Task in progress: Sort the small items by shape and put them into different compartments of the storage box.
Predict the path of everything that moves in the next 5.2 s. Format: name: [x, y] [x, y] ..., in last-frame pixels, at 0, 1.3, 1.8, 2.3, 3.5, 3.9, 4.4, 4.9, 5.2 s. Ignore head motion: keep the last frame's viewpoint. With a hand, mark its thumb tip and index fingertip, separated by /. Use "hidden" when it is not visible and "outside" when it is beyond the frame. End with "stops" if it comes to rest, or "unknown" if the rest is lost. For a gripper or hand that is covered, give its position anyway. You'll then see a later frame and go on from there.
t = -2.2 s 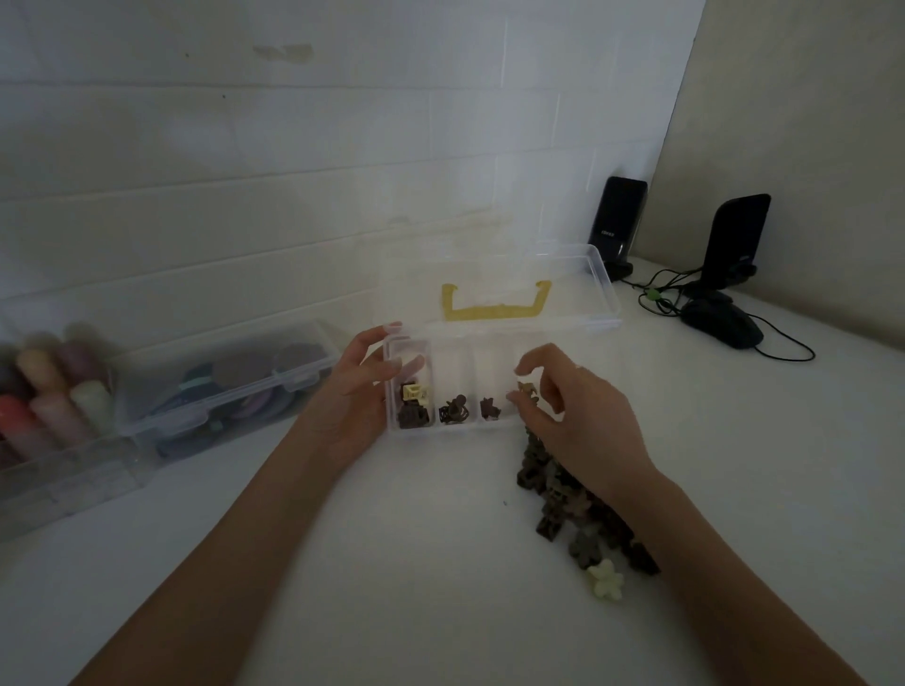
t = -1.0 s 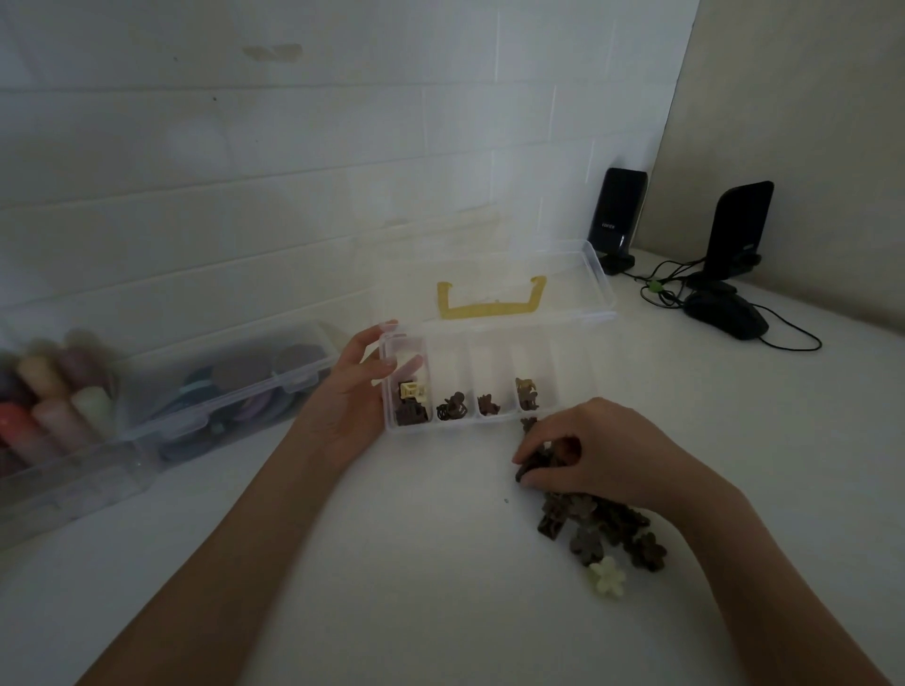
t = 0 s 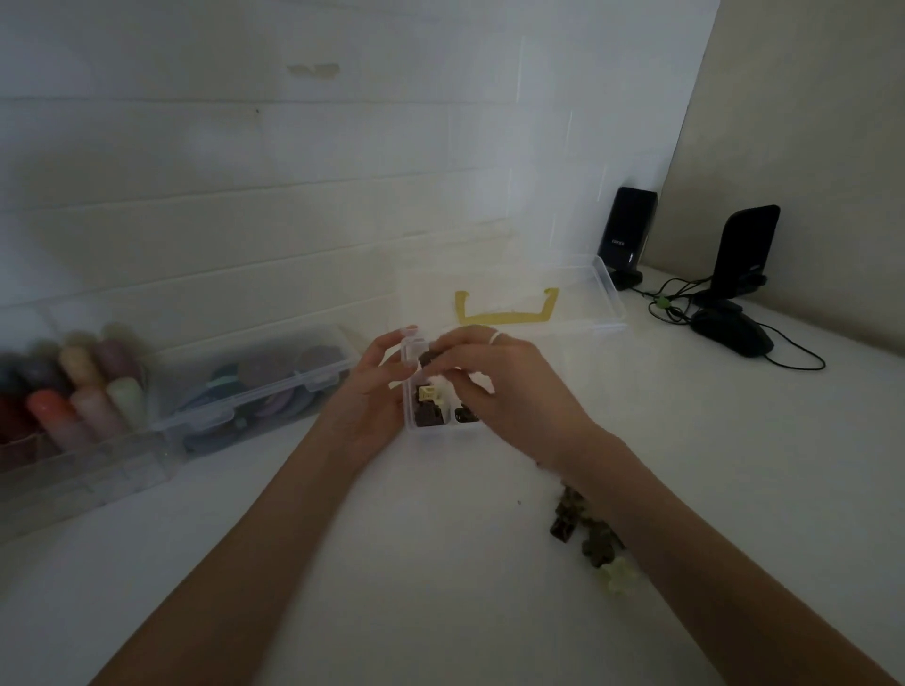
clear storage box with yellow handle: [512, 345] [512, 350] [505, 354] [495, 344] [504, 350] [503, 352] [505, 354] [510, 362] [524, 374]
dark brown rectangular hair clip: [428, 359] [430, 377] [425, 383] [415, 374] [421, 381] [420, 382] [420, 382] [425, 385] [435, 395]
olive brown flower hair clip: hidden [543, 436] [543, 436] [544, 439] [498, 412] [498, 415] [498, 415] [501, 424] [510, 440]
dark gray-brown flower hair clip: hidden [549, 458] [549, 458] [549, 458] [549, 458] [550, 458] [525, 420] [554, 381] [545, 388]
left hand: [429, 378]/[426, 330] [430, 373]/[423, 331] [427, 388]/[415, 331] [404, 367]/[401, 326] [411, 376]/[408, 330] [407, 382]/[407, 330] [408, 385]/[410, 332] [417, 406]/[415, 337] [419, 415]/[425, 348]
right hand: [450, 373]/[423, 369] [540, 337]/[524, 321] [593, 417]/[575, 410] [548, 436]/[523, 414] [549, 444]/[550, 443] [537, 461]/[537, 448] [528, 434]/[516, 395] [541, 394]/[567, 388] [535, 402]/[559, 400]

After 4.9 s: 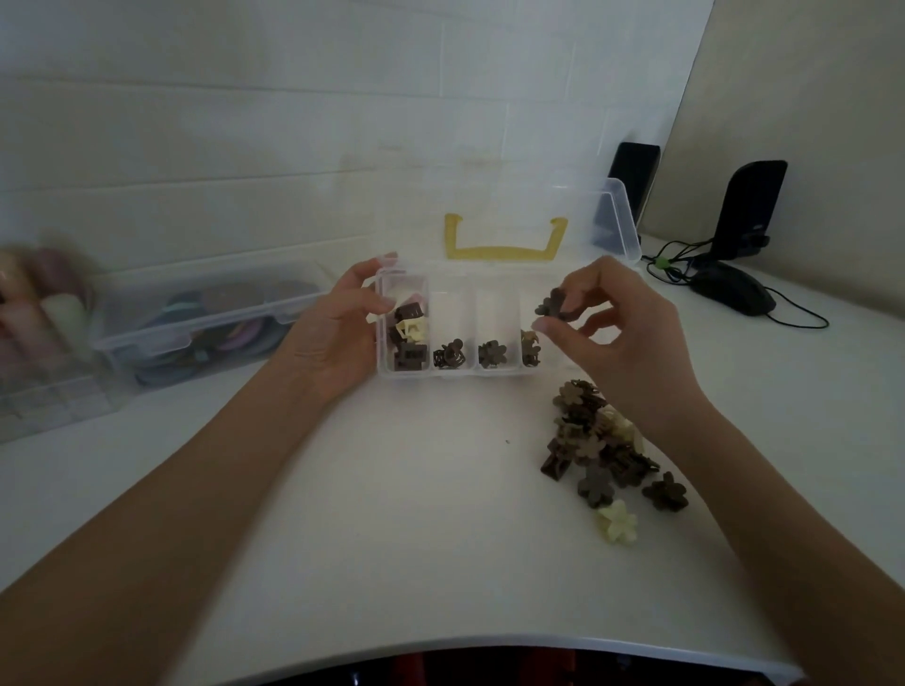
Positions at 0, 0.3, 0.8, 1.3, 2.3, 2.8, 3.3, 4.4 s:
clear storage box with yellow handle: [503, 284] [519, 292] [525, 295] [515, 291] [480, 278] [481, 280] [483, 280] [500, 281]
dark brown rectangular hair clip: [409, 311] [419, 317] [425, 320] [416, 317] [387, 308] [391, 310] [391, 310] [404, 307]
olive brown flower hair clip: [492, 354] [502, 364] [509, 369] [498, 366] [470, 343] stops
dark gray-brown flower hair clip: [552, 303] [542, 312] [502, 350] [495, 347] [466, 330] [468, 332] [468, 332] [483, 333]
khaki flower hair clip: [570, 396] [570, 396] [570, 396] [570, 396] [570, 396] [519, 413] hidden [397, 430]
brown rectangular hair clip: [556, 464] [556, 464] [556, 464] [556, 464] [556, 464] [546, 485] hidden [458, 474]
pinkish taupe flower hair clip: [590, 447] [590, 447] [590, 447] [590, 447] [590, 447] [576, 472] hidden [479, 454]
gray flower hair clip: [595, 487] [595, 487] [595, 487] [595, 487] [595, 487] [594, 500] hidden [499, 476]
cream flower hair clip: [618, 522] [618, 522] [618, 522] [618, 522] [618, 522] [621, 525] hidden [533, 484]
cream openwork hair clip: [617, 426] [617, 426] [617, 426] [617, 426] [617, 426] [645, 452] hidden hidden
left hand: [399, 327]/[399, 258] [400, 329]/[409, 267] [406, 325]/[418, 268] [399, 317]/[406, 267] [372, 302]/[377, 261] [376, 307]/[379, 259] [373, 303]/[379, 259] [394, 311]/[395, 260]
right hand: [537, 318]/[566, 310] [531, 328]/[556, 324] [532, 331]/[521, 349] [559, 338]/[531, 352] [538, 364]/[560, 393] [542, 337]/[525, 375] [466, 487]/[484, 378] [424, 422]/[402, 388]

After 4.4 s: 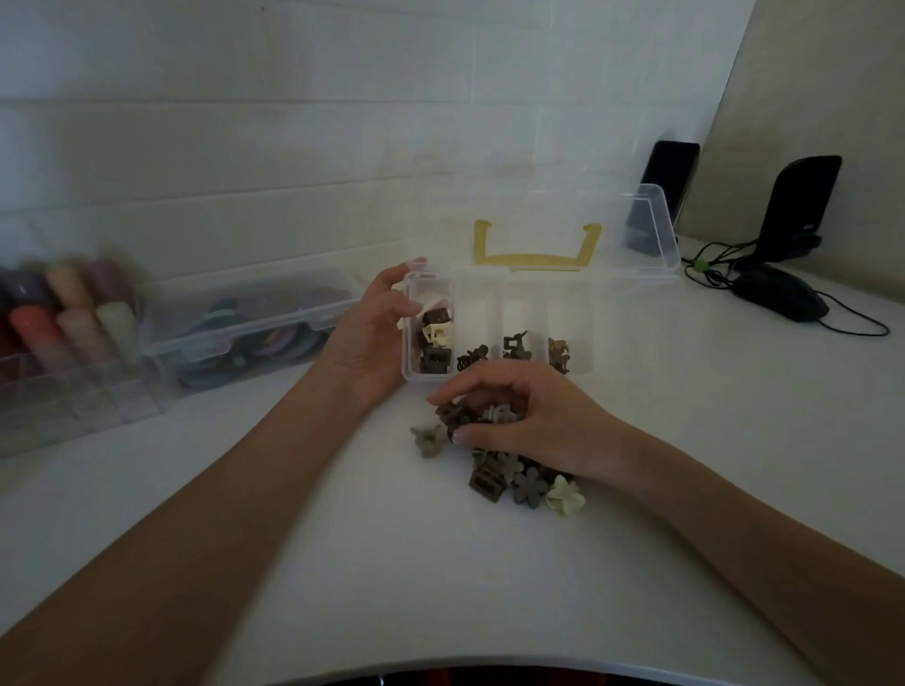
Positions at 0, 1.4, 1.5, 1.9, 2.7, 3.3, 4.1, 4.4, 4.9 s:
clear storage box with yellow handle: [532, 289] [530, 290] [530, 290] [531, 290] [521, 287] [514, 287] stops
dark brown rectangular hair clip: [436, 315] [415, 315] stops
dark gray-brown flower hair clip: [515, 342] hidden hidden hidden [494, 343] stops
small mauve hair clip: [452, 414] [477, 398] [478, 395] [475, 391] [562, 302] [561, 307] [582, 314] [573, 362] [573, 362]
khaki flower hair clip: [428, 440] [397, 450] stops
left hand: [425, 318]/[426, 268] [421, 315]/[427, 268] [420, 314]/[427, 267] [421, 314]/[427, 268] [408, 312]/[415, 269] [398, 313]/[405, 267] stops
right hand: [455, 431]/[432, 396] [484, 410]/[449, 370] [480, 409]/[455, 370] [474, 400]/[451, 373] [566, 303]/[570, 291] [567, 308]/[558, 299] [588, 310]/[575, 312] [596, 322]/[571, 316] [465, 406]/[441, 374]

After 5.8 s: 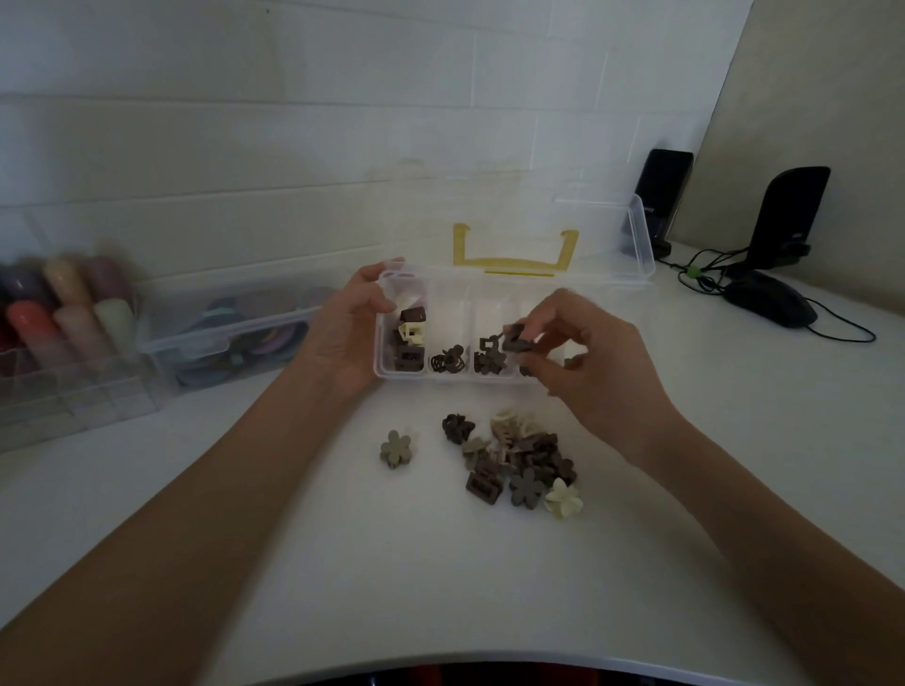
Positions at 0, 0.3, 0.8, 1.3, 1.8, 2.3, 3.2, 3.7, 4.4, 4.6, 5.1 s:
clear storage box with yellow handle: [511, 290] [510, 288] [511, 287] [513, 289] [513, 289] [520, 290] [519, 291] [522, 292] stops
small dark brown hair clip: [518, 338] [591, 313] [620, 366] [620, 366] [620, 366] [620, 366] [620, 366] [620, 366] hidden hidden hidden
khaki flower hair clip: [396, 450] [396, 450] [396, 450] [396, 450] [430, 433] [496, 337] stops
brown rectangular hair clip: [485, 487] [485, 487] [485, 487] [485, 487] [485, 487] [485, 487] [427, 451] [487, 360] [424, 310] [423, 310] [435, 308]
left hand: [393, 313]/[403, 269] [391, 312]/[402, 270] [394, 306]/[402, 270] [400, 303]/[409, 270] [395, 309]/[406, 270] [402, 313]/[411, 273] [402, 308]/[415, 271] [402, 314]/[411, 273] [420, 308]/[424, 270] stops
right hand: [517, 351]/[531, 335] [586, 319]/[585, 304] [626, 306]/[616, 285] [429, 447]/[389, 379] [436, 429]/[401, 421] [504, 334]/[490, 326] [438, 442]/[398, 440] [495, 363]/[470, 346] [439, 324]/[432, 306] [438, 329]/[434, 315] [454, 391]/[432, 379]

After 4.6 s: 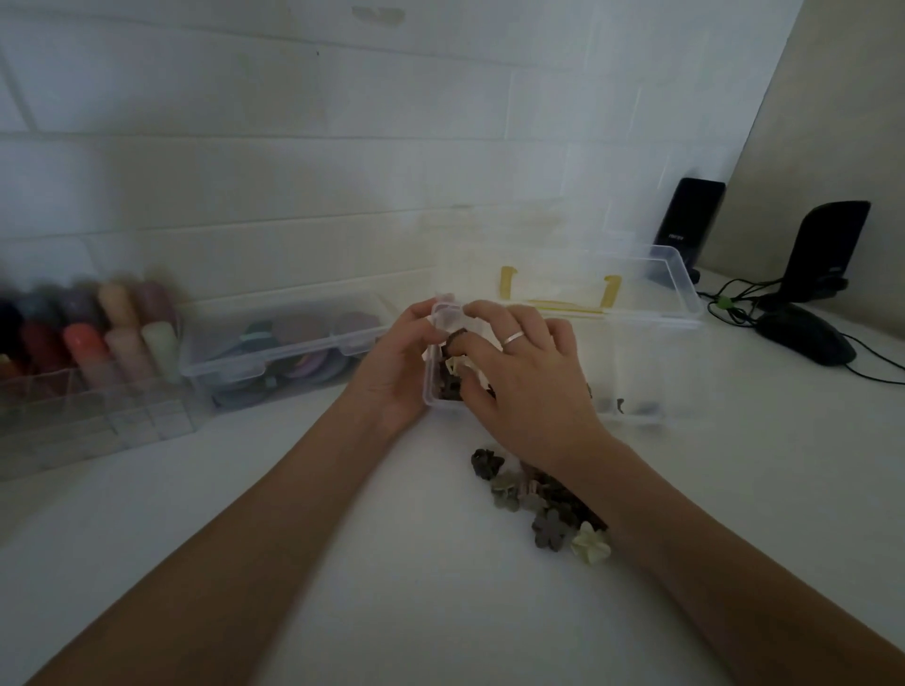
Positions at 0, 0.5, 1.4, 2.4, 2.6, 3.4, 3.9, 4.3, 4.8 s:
dark brown flower hair clip: [486, 463] [486, 463] [594, 323] [555, 362] stops
pinkish taupe flower hair clip: [530, 494] [530, 494] [530, 494] [530, 494] [530, 494] [532, 488] [583, 341] [553, 362] [554, 381]
right hand: [469, 363]/[465, 348] [486, 429]/[464, 415] [600, 337]/[609, 309] [571, 362]/[559, 362] [570, 368]/[553, 366] [516, 481]/[521, 476] [586, 342]/[586, 339] [567, 367]/[559, 363] [509, 490]/[504, 457]

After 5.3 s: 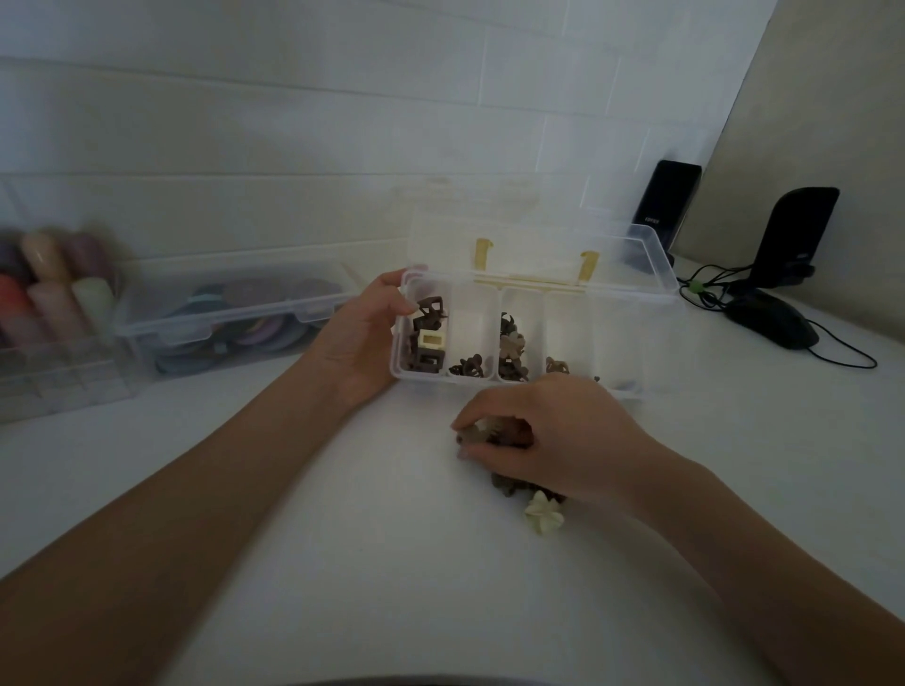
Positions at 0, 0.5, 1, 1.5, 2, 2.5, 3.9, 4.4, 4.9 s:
khaki flower hair clip: [471, 438] [505, 356] [520, 341] [513, 367] [513, 367] [513, 367] [513, 367] [513, 367] hidden
gray flower hair clip: [506, 484] [506, 484] [506, 484] [506, 484] [506, 484] [507, 474] [510, 325] stops
cream flower hair clip: [544, 512] [544, 512] [544, 512] [544, 512] [544, 512] [544, 512] [544, 512] [521, 483] [497, 424]
right hand: [449, 445]/[446, 423] [485, 372]/[496, 331] [517, 344]/[510, 333] [526, 329]/[529, 375] [497, 416]/[485, 413] [498, 490]/[486, 458] [550, 322]/[529, 314] [503, 510]/[498, 446] [486, 446]/[502, 416]

